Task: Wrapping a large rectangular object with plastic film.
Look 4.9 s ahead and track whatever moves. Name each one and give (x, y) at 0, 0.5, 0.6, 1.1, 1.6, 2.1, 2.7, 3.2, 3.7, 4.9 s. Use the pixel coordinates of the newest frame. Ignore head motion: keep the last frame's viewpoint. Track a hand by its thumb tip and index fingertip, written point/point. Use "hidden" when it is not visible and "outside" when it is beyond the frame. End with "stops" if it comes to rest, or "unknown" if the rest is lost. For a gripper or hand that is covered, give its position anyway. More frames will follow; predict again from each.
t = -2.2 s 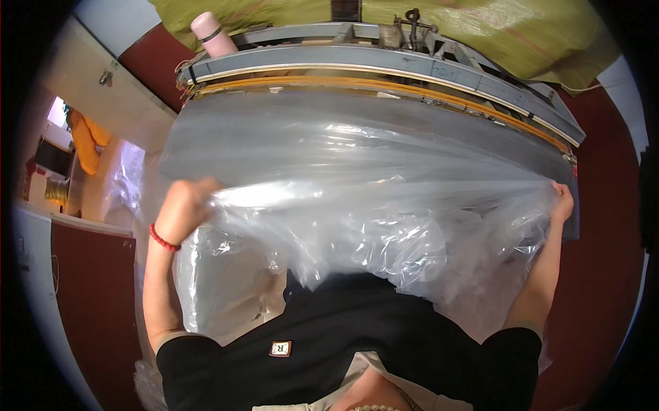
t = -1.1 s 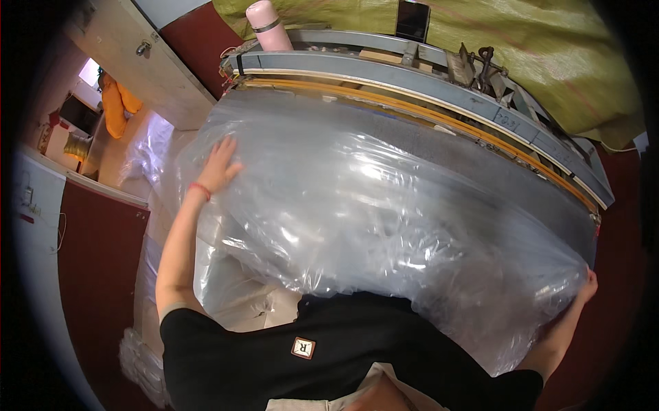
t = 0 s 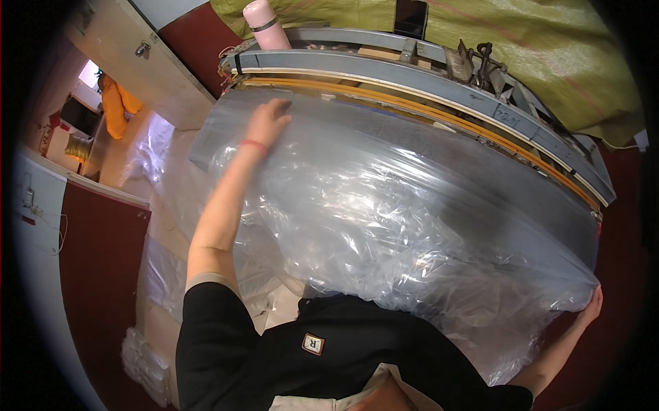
large clear plastic film sheet: (386, 221) (442, 221) (434, 226) (447, 216) (439, 216) (386, 225) (374, 226) (419, 236) (404, 237) (399, 226)
left hand: (289, 115)/(285, 112) (249, 68)/(256, 80) (252, 88)/(253, 94) (253, 81)/(251, 85) (251, 84)/(251, 84) (267, 117)/(267, 114) (229, 178)/(226, 141) (373, 287)/(382, 265) (244, 113)/(253, 105) (307, 139)/(304, 130)
right hand: (599, 287)/(598, 284) (609, 239)/(610, 239) (598, 223)/(596, 226) (592, 205)/(592, 209) (599, 210)/(595, 210) (601, 156)/(603, 147) (466, 149)/(465, 150) (579, 241)/(579, 243) (578, 238)/(579, 241) (587, 250)/(586, 249)

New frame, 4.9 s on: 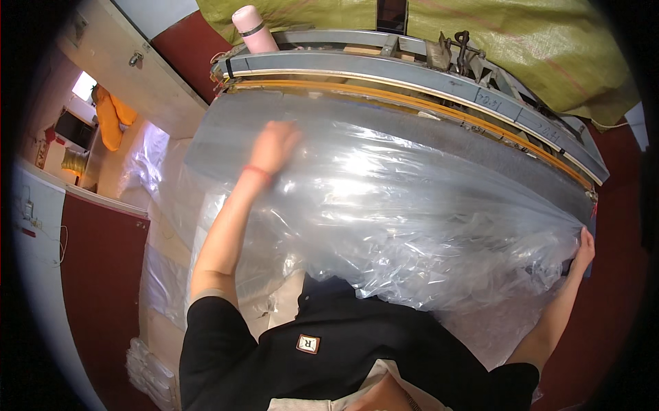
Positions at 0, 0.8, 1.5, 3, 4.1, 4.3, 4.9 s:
large clear plastic film sheet: (391, 216) (427, 212) (432, 204) (381, 238) (468, 246) (454, 255) (478, 251)
left hand: (297, 136)/(294, 128) (268, 87)/(270, 91) (252, 85)/(259, 84) (374, 146)/(378, 130) (349, 140)/(349, 126) (488, 248)/(498, 241) (497, 324)/(501, 325)
right hand: (585, 230)/(584, 229) (582, 192)/(582, 194) (583, 180)/(585, 182) (385, 147)/(379, 147) (591, 232)/(589, 238) stops

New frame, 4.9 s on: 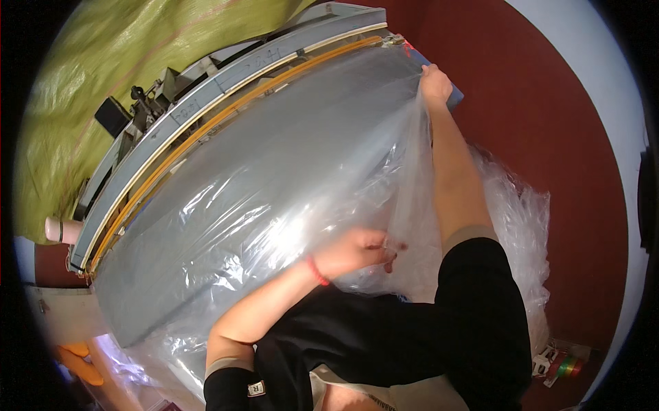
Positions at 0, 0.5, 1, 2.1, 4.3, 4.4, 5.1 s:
large clear plastic film sheet: (319, 206) (255, 277) (245, 275) (237, 257) (228, 244) (222, 250) (225, 277)
left hand: (385, 250)/(394, 246) (138, 344)/(138, 335) (150, 355)/(150, 346) (141, 275)/(132, 265) (94, 284)/(92, 283) (93, 290)/(90, 289) (128, 312)/(121, 307)
right hand: (425, 66)/(431, 72) (431, 66)/(437, 70) (432, 65)/(439, 69) (439, 64)/(443, 67) (192, 105)/(195, 93) (169, 136)/(172, 123) (231, 188)/(222, 174)

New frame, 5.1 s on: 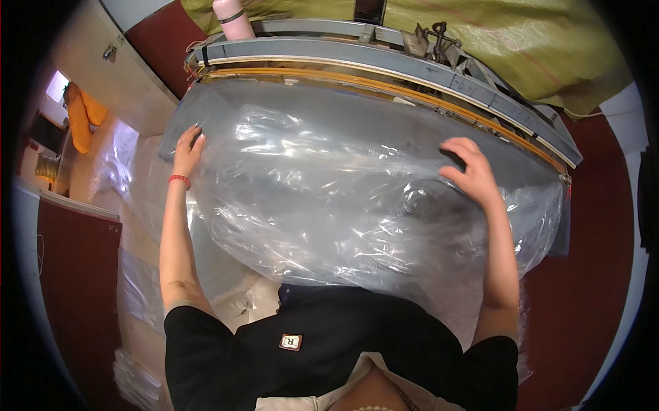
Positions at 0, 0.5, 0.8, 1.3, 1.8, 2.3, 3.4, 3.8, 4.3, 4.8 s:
large clear plastic film sheet: (355, 211) (351, 212) (371, 219) (379, 217) (385, 203) (392, 203) (389, 194) (385, 194) (381, 209) (356, 218)
left hand: (202, 138)/(199, 129) (208, 158)/(209, 145) (224, 162)/(226, 146) (305, 139)/(306, 140) (296, 92)/(295, 92) (305, 94)/(300, 92) (264, 71)/(263, 76) (253, 82)/(253, 83) (319, 118)/(311, 114) (323, 152)/(309, 139)
right hand: (445, 167)/(449, 151) (488, 159)/(487, 162) (537, 193)/(536, 197) (539, 195)/(537, 199) (538, 197)/(538, 200) (539, 198)/(538, 200) (526, 143)/(527, 148) (526, 150)/(525, 157) (536, 182)/(540, 178) (331, 96)/(326, 98)

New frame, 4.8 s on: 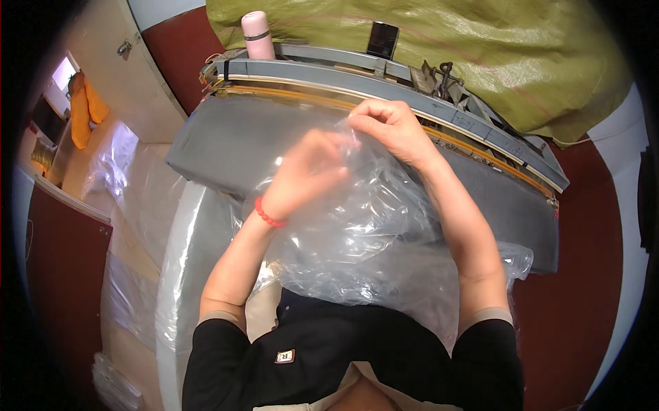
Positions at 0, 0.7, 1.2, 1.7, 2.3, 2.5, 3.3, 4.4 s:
large clear plastic film sheet: (371, 231) (379, 225) (351, 210) (366, 223) (420, 260) (440, 269) (425, 265) (357, 231)
left hand: (345, 171)/(335, 159) (311, 205)/(311, 207) (128, 120)/(120, 123) (219, 123)/(206, 114) (469, 247)/(473, 226) (448, 365)/(467, 356) (392, 259)/(411, 248) (215, 192)/(215, 173)
right hand: (355, 123)/(349, 124) (456, 96)/(451, 93) (537, 190)/(534, 190) (553, 240)/(554, 244) (550, 233)/(548, 238) (549, 228)/(547, 233) (546, 226)/(545, 227) (550, 230)/(549, 234)

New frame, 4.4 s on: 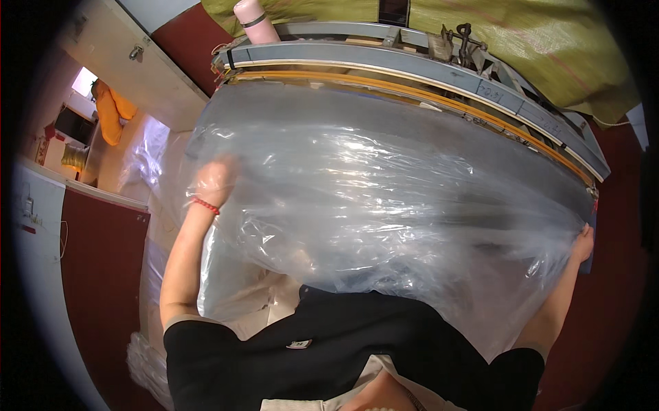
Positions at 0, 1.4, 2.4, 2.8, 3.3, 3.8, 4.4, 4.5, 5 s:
large clear plastic film sheet: (376, 216) (436, 194) (383, 198) (400, 214) (421, 228) (424, 229) (426, 200) (422, 195) (429, 195)
left hand: (231, 179)/(231, 161) (268, 71)/(266, 78) (227, 104)/(223, 104) (288, 168)/(279, 139) (343, 176)/(345, 136) (343, 96)/(339, 87) (278, 72)/(279, 79) (278, 71)/(278, 78) (266, 71)/(271, 79)
right hand: (587, 224)/(586, 229) (578, 171)/(577, 174) (459, 124)/(462, 129) (556, 224)/(558, 230) (568, 276)/(568, 284) (564, 288)/(562, 293) (574, 171)/(573, 174) (570, 163)/(569, 168) (577, 171)/(578, 173)

